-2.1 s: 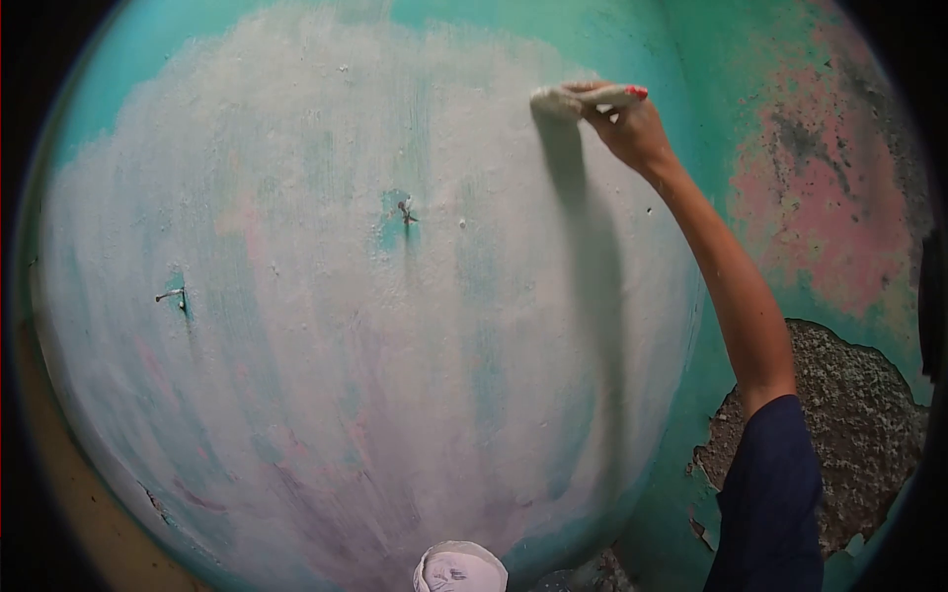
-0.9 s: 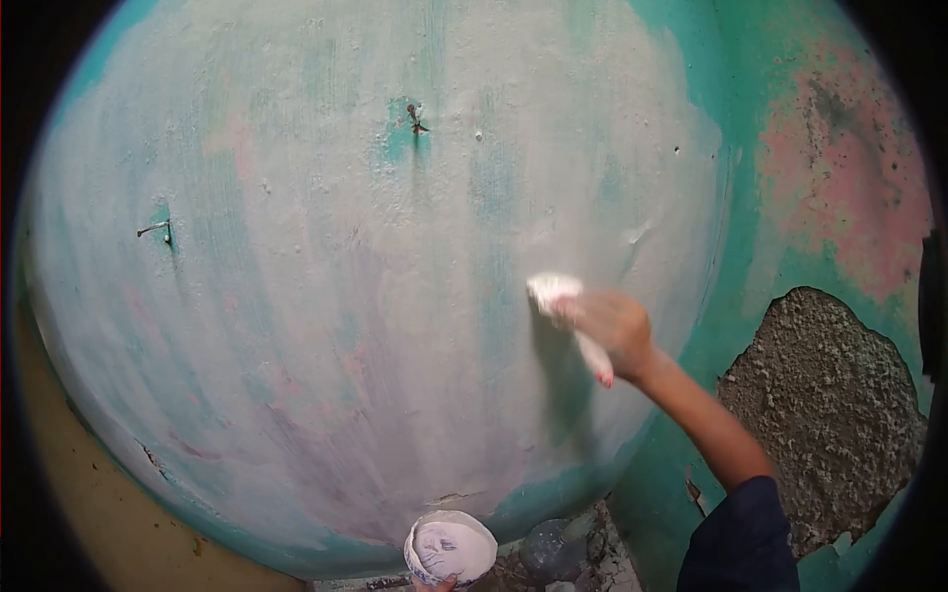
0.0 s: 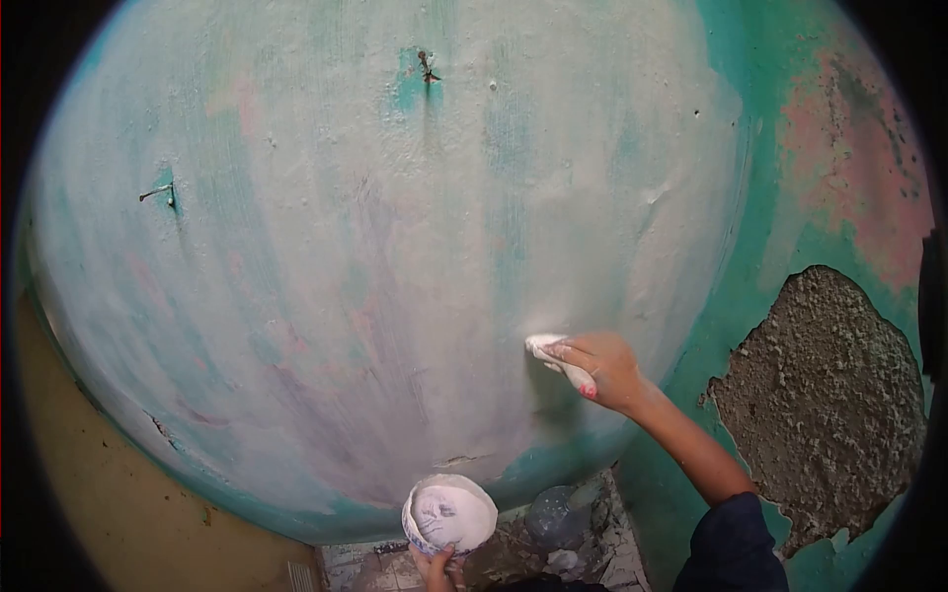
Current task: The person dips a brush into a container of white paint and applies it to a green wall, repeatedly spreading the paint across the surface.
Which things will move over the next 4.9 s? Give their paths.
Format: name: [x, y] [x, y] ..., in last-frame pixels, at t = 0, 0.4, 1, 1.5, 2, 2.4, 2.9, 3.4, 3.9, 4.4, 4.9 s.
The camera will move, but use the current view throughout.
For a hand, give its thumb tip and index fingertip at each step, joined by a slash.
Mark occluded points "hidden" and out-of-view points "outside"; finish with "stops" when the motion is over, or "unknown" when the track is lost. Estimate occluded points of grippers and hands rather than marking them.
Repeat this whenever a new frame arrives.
paintbrush with red-tipped handle: [560, 361] [552, 452] [471, 473] [432, 487] [507, 467] [645, 302] [639, 327] [669, 228] [653, 298] [618, 341] [666, 220]
small white paint container: [449, 517] [459, 486] [430, 480] [409, 486] [433, 476] [459, 480] [481, 485] stops
left hand: [451, 550]/[422, 525] [462, 528]/[428, 500] [437, 522]/[413, 495] [403, 522]/[393, 490] [419, 511]/[410, 481] [443, 516]/[428, 484] [465, 513]/[448, 487] [474, 514]/[457, 491] stops
right hand: [568, 367]/[554, 350] [545, 454]/[546, 436] [458, 476]/[468, 461] [416, 496]/[422, 483] [521, 463]/[521, 451] [657, 304]/[660, 298] [654, 316]/[653, 317] [679, 221]/[676, 223] [653, 294]/[665, 272] [623, 348]/[619, 332] [657, 230]/[650, 217]

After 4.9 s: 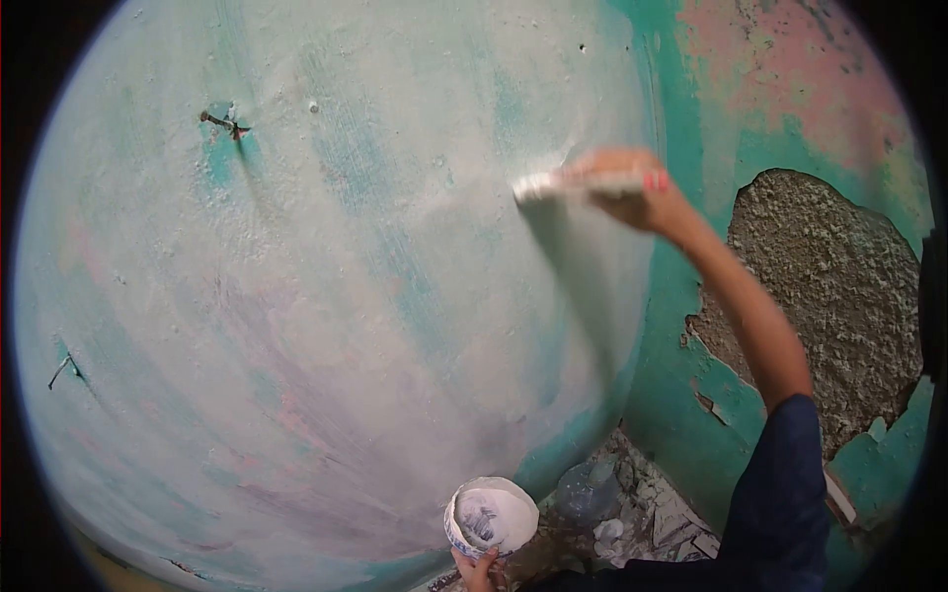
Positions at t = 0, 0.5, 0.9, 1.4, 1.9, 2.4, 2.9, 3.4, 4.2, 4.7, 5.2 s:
paintbrush with red-tipped handle: [581, 184] [575, 310] [558, 60] [569, 173] [565, 194] [554, 8] [584, 251] [591, 182] [558, 219] [557, 110] [562, 384]
small white paint container: [490, 518] [497, 515] [497, 511] [500, 511] [507, 508] [511, 507] [506, 509] [506, 509] [491, 511] [495, 513] [485, 518]
left hand: [493, 552]/[465, 536] [496, 545]/[468, 531] [498, 543]/[472, 527] [502, 542]/[485, 528] [501, 542]/[484, 527] [498, 539]/[480, 524] [504, 539]/[485, 525] [503, 540]/[482, 526] [494, 544]/[475, 529] [490, 543]/[471, 529] [488, 552]/[461, 530]
right hand: [574, 199]/[561, 187] [581, 307]/[560, 298] [552, 83]/[532, 58] [566, 184]/[547, 171] [566, 200]/[544, 178] [547, 29]/[531, 6] [587, 249]/[571, 237] [596, 187]/[577, 171] [564, 219]/[539, 203] [547, 137]/[531, 117] [567, 394]/[555, 382]

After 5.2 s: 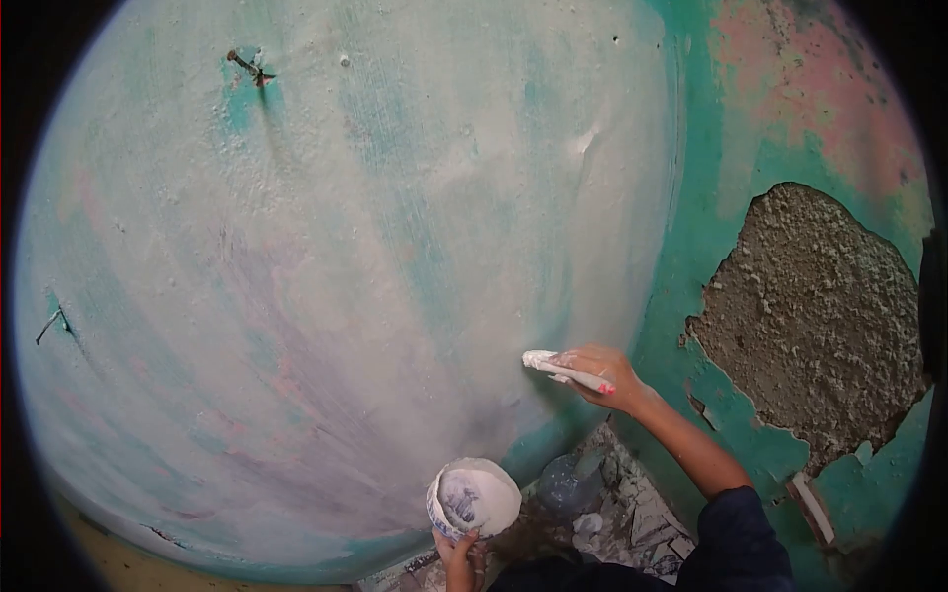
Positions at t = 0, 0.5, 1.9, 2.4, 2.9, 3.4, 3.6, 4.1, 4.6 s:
paintbrush with red-tipped handle: [563, 370] [573, 454] [485, 504] [568, 480] [619, 358] [599, 365] [622, 284] [597, 386] [628, 296]
small white paint container: [472, 500] [484, 479] [461, 491] [498, 475] [498, 474] [495, 479] [496, 478] [493, 485] [505, 488]
left hand: [474, 536]/[447, 511] [486, 521]/[457, 492] [455, 534]/[440, 498] [486, 514]/[470, 479] [491, 510]/[466, 481] [492, 516]/[464, 488] [493, 515]/[465, 487] [488, 519]/[463, 493] [498, 522]/[473, 496]
right hand: [567, 381]/[556, 367] [574, 450]/[575, 436] [480, 505]/[490, 497] [579, 476]/[579, 465] [627, 356]/[629, 349] [601, 357]/[604, 351] [625, 280]/[626, 273] [606, 376]/[607, 368] [634, 297]/[632, 283]

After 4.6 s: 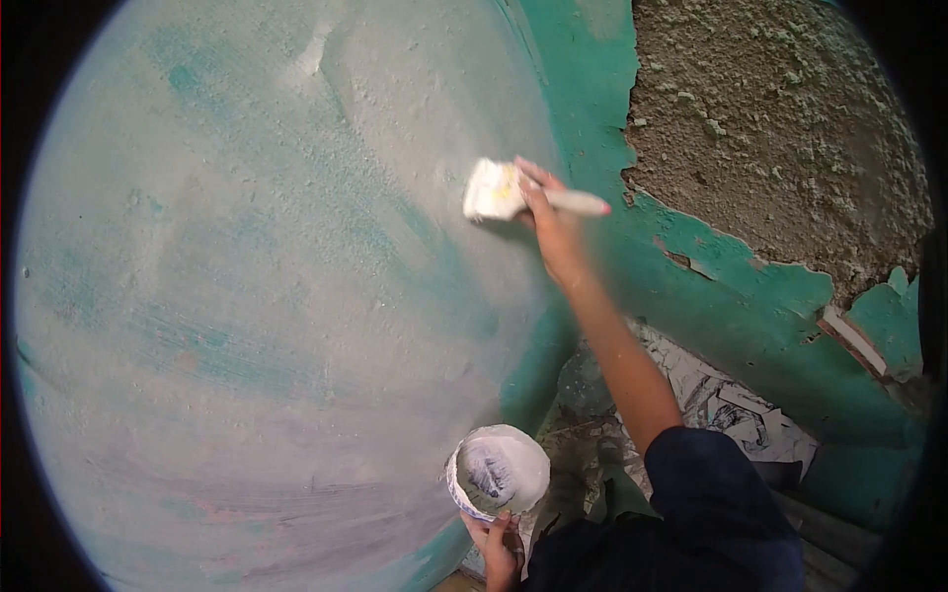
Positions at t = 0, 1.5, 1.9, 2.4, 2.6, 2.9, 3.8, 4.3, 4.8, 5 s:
paintbrush with red-tipped handle: [521, 194] [436, 109] [530, 268] [479, 97] [537, 215] [548, 232] [504, 163] [535, 249] [431, 71] [495, 175]
right hand: [527, 193]/[520, 174] [441, 104]/[439, 94] [536, 250]/[533, 234] [483, 92]/[477, 76] [542, 205]/[539, 191] [547, 219]/[545, 212] [504, 154]/[506, 139] [538, 238]/[537, 225] [437, 69]/[435, 57] [501, 162]/[498, 146]

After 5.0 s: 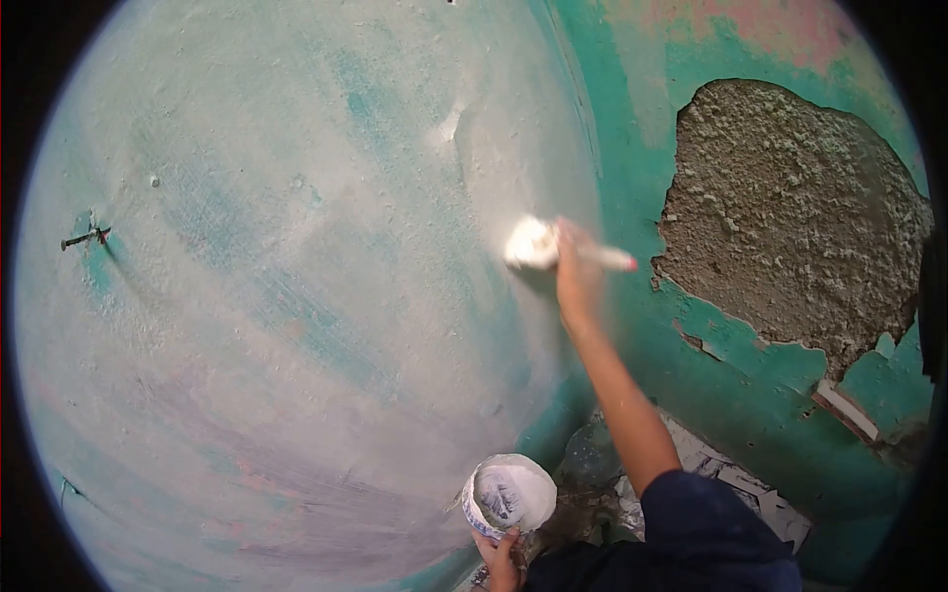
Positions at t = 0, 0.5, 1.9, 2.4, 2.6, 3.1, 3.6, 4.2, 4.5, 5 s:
paintbrush with red-tipped handle: [557, 249] [576, 216] [589, 339] [628, 396] [625, 433] [582, 451] [613, 461] [662, 452] [689, 428] [605, 339]
small white paint container: [508, 497] [518, 494] [518, 489] [535, 462] [543, 460] [541, 461] [535, 463] [591, 460] [623, 472] [563, 466]
left hand: [515, 533]/[486, 513] [521, 531]/[491, 511] [523, 524]/[493, 506] [538, 501]/[507, 478] [549, 501]/[519, 477] [545, 501]/[517, 477] [528, 502]/[512, 466] [587, 497]/[566, 470] [617, 510]/[593, 484] [551, 502]/[531, 473]
right hand: [564, 240]/[562, 226] [581, 208]/[579, 195] [593, 325]/[593, 316] [630, 384]/[630, 372] [623, 423]/[624, 414] [583, 449]/[590, 439] [627, 455]/[624, 445] [675, 444]/[668, 437] [694, 423]/[687, 419] [613, 337]/[609, 326]

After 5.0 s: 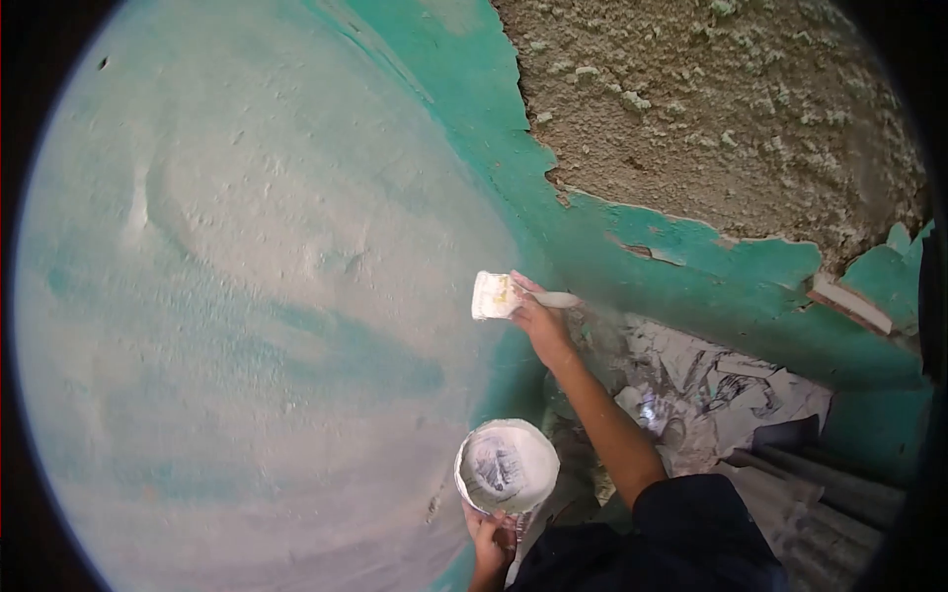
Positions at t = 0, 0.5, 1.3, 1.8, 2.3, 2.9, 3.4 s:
paintbrush with red-tipped handle: [514, 297] [498, 296] [479, 279] [503, 307] [461, 261] [518, 300] [425, 184]
small white paint container: [507, 468] [488, 468] stops
left hand: [502, 516]/[476, 483] [478, 513]/[460, 480] [479, 516]/[460, 485] [481, 515]/[459, 484] [481, 516]/[457, 483] [483, 513]/[464, 491] [480, 516]/[456, 485]
right hand: [522, 294]/[516, 278] [499, 291]/[499, 278] [473, 276]/[479, 265] [507, 300]/[503, 290] [456, 261]/[460, 245] [517, 289]/[513, 281] [427, 185]/[423, 167]

